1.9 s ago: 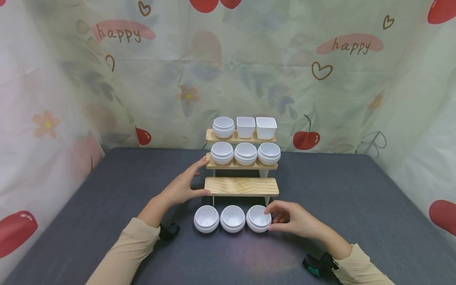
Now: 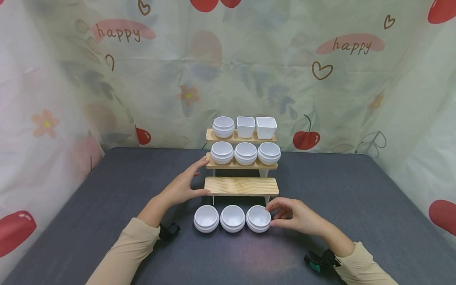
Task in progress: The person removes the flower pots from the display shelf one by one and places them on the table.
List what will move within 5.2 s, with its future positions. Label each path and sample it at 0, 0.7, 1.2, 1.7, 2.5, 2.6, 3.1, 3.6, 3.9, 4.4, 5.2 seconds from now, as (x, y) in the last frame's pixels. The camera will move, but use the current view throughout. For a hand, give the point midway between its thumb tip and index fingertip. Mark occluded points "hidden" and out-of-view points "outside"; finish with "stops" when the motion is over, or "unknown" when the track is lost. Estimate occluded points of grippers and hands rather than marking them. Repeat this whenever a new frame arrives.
right hand: (266, 214) (272, 194) (279, 174) (279, 163) (274, 156) (273, 156) (272, 156) (272, 155) (273, 156) (274, 157) (276, 160)

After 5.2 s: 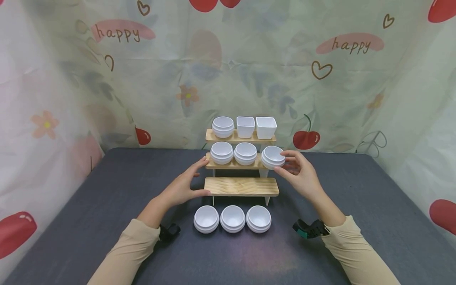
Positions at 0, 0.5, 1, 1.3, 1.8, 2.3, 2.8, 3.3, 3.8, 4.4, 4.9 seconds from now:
round white flower pot: (273, 158) (274, 160) (274, 163) (274, 164) (274, 166) (274, 169) (275, 172) (275, 174) (276, 177) (277, 181) (278, 184)
right hand: (275, 160) (277, 163) (278, 166) (277, 167) (277, 169) (278, 172) (279, 175) (280, 177) (281, 180) (282, 183) (283, 186)

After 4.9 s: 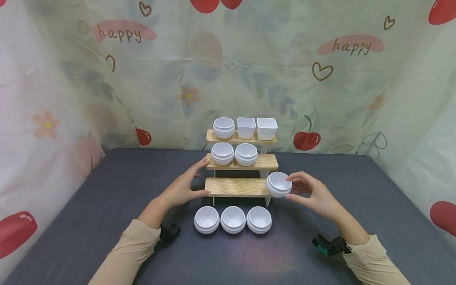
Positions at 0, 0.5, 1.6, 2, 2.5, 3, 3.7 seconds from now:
round white flower pot: (279, 184) (280, 187) (283, 195) (283, 198) (285, 199) (285, 202) (286, 207)
right hand: (284, 187) (285, 189) (288, 196) (288, 199) (290, 201) (290, 203) (291, 207)

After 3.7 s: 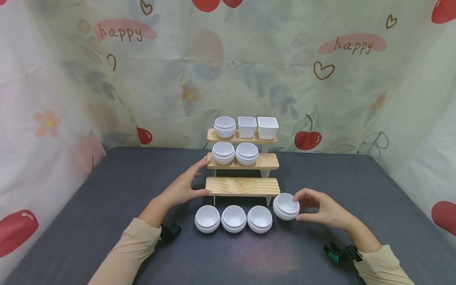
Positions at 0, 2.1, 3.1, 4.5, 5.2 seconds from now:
round white flower pot: (286, 207) (287, 216) stops
right hand: (292, 207) (293, 215) stops

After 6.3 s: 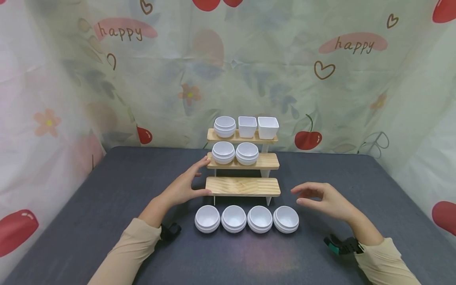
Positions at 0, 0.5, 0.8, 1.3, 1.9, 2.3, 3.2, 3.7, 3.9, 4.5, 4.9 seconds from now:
right hand: (292, 195) (285, 181) (279, 172) (269, 161) (257, 155) (253, 154) (253, 156) (256, 156) (256, 157) (259, 158) (260, 159)

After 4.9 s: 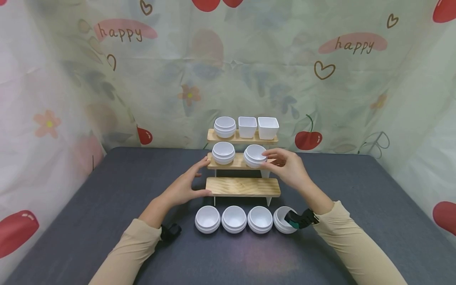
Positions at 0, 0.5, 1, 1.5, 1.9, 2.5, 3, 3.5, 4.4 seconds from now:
round white flower pot: (255, 156) (258, 159) (260, 160) (263, 161) (264, 163) (266, 165) (268, 167) (270, 169) (275, 173)
right hand: (260, 160) (263, 162) (266, 163) (269, 165) (270, 166) (272, 168) (274, 170) (276, 173) (281, 177)

